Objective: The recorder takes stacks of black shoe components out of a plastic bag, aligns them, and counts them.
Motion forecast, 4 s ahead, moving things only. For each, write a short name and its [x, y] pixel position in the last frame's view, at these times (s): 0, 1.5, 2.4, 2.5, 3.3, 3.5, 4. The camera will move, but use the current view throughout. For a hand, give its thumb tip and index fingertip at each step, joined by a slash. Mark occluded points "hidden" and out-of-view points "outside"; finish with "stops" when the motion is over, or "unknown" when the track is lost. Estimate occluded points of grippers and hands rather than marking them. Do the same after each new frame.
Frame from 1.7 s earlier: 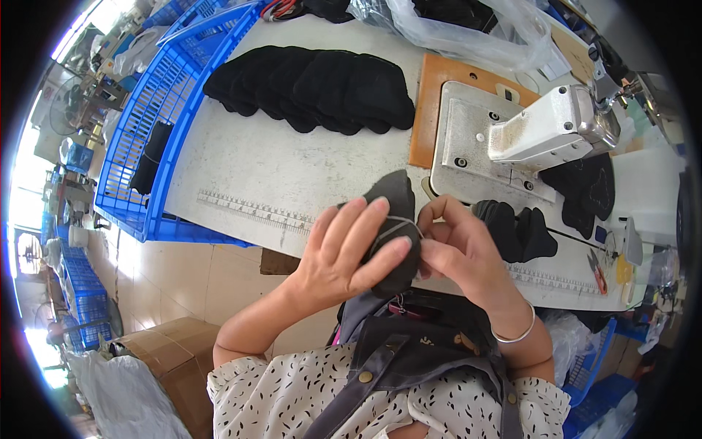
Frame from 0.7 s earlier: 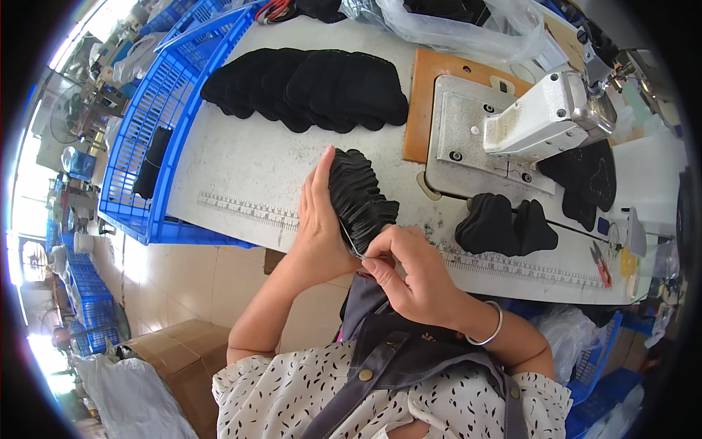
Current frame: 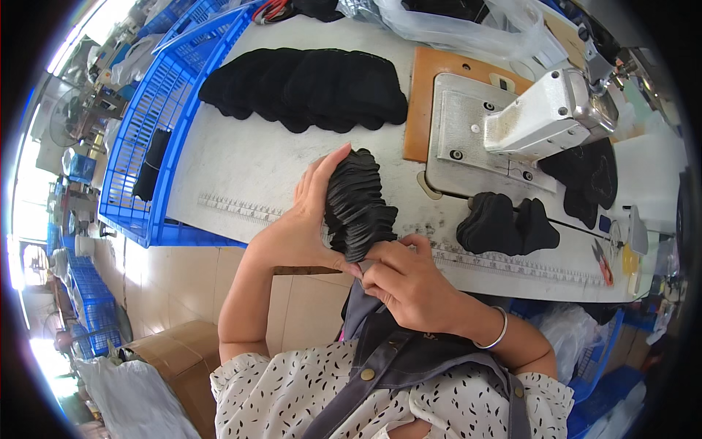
thick stack of black shoe components: [360, 204] [345, 197] [360, 202] [361, 201] [362, 209] [363, 229] [356, 214]
rubber band: [364, 263] [612, 252] hidden hidden hidden hidden hidden
left hand: [359, 275]/[341, 147] [354, 238]/[314, 149] [374, 245]/[321, 149] [378, 245]/[319, 147] [369, 249]/[331, 148] [357, 264]/[344, 167] [361, 247]/[324, 153]
right hand: [374, 286]/[370, 282] [623, 252]/[624, 249] [597, 290]/[604, 277] [476, 325]/[478, 303] [355, 258]/[385, 165] [354, 238]/[386, 160] [374, 241]/[387, 166]

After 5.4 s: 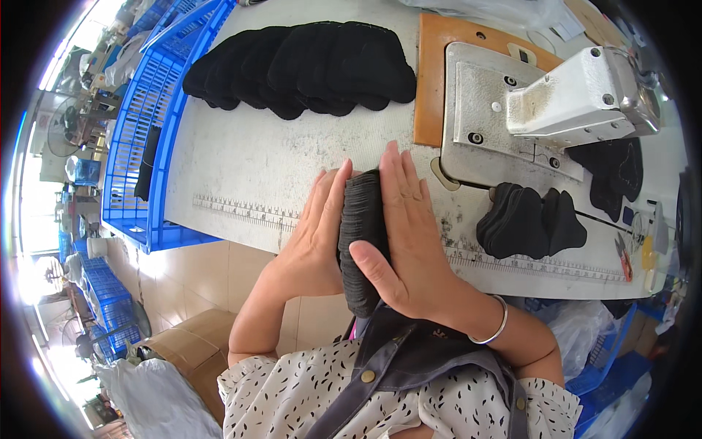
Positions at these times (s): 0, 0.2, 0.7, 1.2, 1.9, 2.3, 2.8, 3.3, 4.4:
thick stack of black shoe components: [362, 233] [364, 231] [369, 216] [370, 235] [359, 210] [357, 212] [372, 206] [361, 235] [389, 294]
left hand: [368, 259]/[339, 158] [360, 257]/[342, 150] [367, 247]/[343, 146] [378, 247]/[367, 155] [359, 243]/[333, 135] [372, 246]/[352, 144] [374, 245]/[330, 136] [388, 238]/[379, 179] [395, 300]/[406, 209]
right hand: [345, 251]/[389, 153] [349, 257]/[393, 158] [345, 243]/[394, 150] [334, 290]/[349, 182] [335, 237]/[375, 141] [327, 245]/[376, 141] [362, 273]/[395, 169] [425, 319]/[421, 279] [455, 327]/[486, 211]

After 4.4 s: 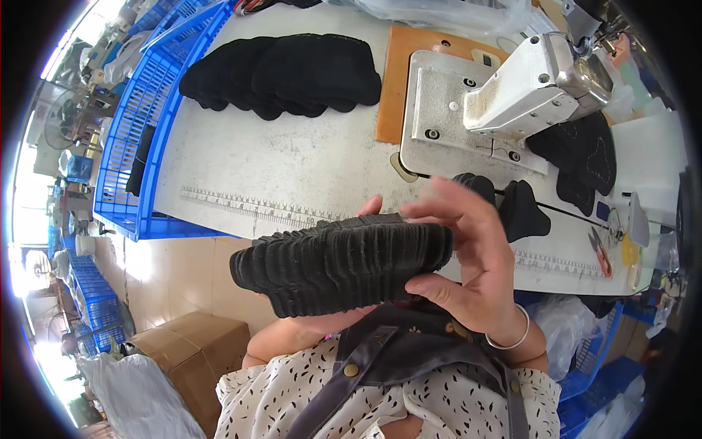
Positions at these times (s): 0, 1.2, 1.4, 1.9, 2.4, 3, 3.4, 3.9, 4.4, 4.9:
thick stack of black shoe components: [342, 266] [327, 268] [326, 269] [322, 266] [328, 262] [325, 275] stops
left hand: [347, 271]/[364, 196] [329, 300]/[367, 212] [355, 303]/[367, 211] [308, 262]/[362, 202] [292, 241]/[364, 206] [367, 287]/[374, 218] [367, 275]/[376, 223] [375, 304]/[376, 218] [366, 299]/[378, 221] [368, 294]/[368, 219]
right hand: [404, 299]/[429, 190] [376, 301]/[414, 255] [382, 301]/[415, 260] [376, 301]/[407, 255] [396, 271]/[404, 255] [372, 314]/[418, 267] [376, 306]/[418, 273] [376, 302]/[417, 272] [381, 298]/[415, 268] [395, 278]/[424, 259]

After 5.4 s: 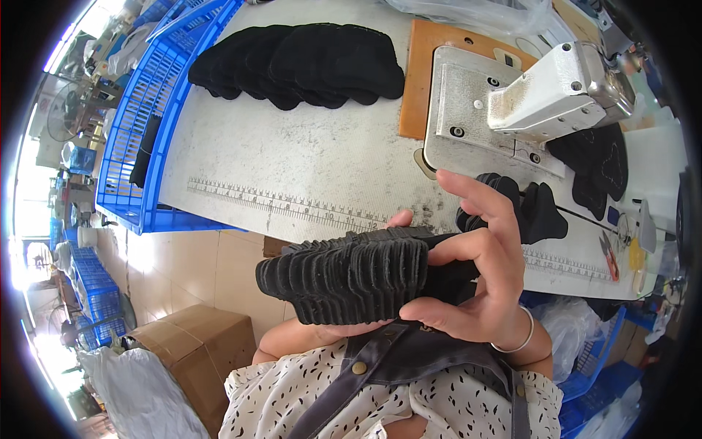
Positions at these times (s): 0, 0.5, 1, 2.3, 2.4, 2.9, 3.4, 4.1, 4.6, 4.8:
left hand: [384, 265]/[396, 215] [395, 273]/[406, 220] [402, 282]/[403, 211] [369, 253]/[395, 206] [369, 251]/[396, 205] [401, 262]/[416, 210] [389, 265]/[397, 221] [415, 281]/[421, 221] [418, 287]/[425, 225] [421, 285]/[428, 226]
right hand: [402, 297]/[439, 259] [406, 303]/[442, 259] [412, 287]/[442, 252] [427, 268]/[441, 253] [427, 268]/[440, 252] [392, 309]/[434, 269] [394, 316]/[437, 270] [406, 295]/[438, 269] [407, 289]/[437, 267] [416, 280]/[438, 266]

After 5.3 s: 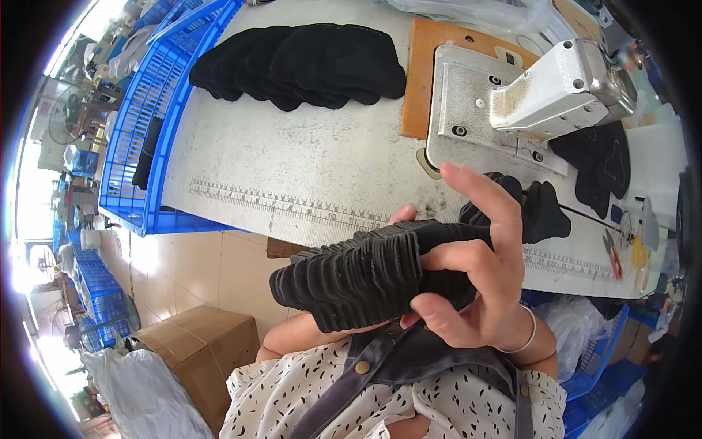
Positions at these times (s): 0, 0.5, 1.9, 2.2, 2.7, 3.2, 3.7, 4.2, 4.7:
thick stack of black shoe components: [360, 277] [358, 278] [360, 276] [359, 276] [345, 269] [351, 257] [315, 243] [286, 237] [281, 242]
smaller stack of black shoe components: hidden hidden hidden hidden hidden [449, 240] [447, 218] [383, 166] [401, 123]
left hand: [426, 284]/[433, 226] [419, 272]/[420, 223] [415, 271]/[432, 228] [400, 241]/[435, 236] [380, 256]/[398, 213] [331, 221]/[396, 197] [247, 257]/[346, 185] [234, 260]/[307, 192] [231, 267]/[301, 193]
right hand: [411, 291]/[437, 265] [401, 297]/[433, 265] [414, 280]/[434, 263] [419, 273]/[436, 258] [446, 279]/[423, 272] [432, 268]/[424, 259] [468, 237]/[460, 234] [428, 180]/[402, 143] [429, 142]/[421, 104]

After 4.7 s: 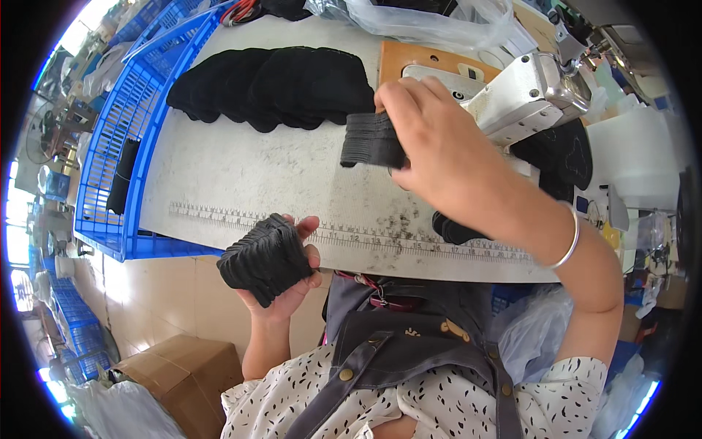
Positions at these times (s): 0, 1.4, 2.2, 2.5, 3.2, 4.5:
thick stack of black shoe components: [265, 259] [374, 286] [386, 279] [372, 267] [364, 266] [356, 270]
smaller stack of black shoe components: [375, 140] [407, 185] stops
left hand: [219, 286]/[282, 211] [331, 341]/[372, 213] [352, 310]/[409, 243] [321, 283]/[396, 230] [257, 260]/[382, 227] [252, 268]/[367, 233]
right hand: [401, 156]/[393, 121] [390, 324]/[387, 218] [405, 324]/[401, 208] [409, 297]/[406, 210] [424, 266]/[411, 265] [429, 281]/[420, 277]

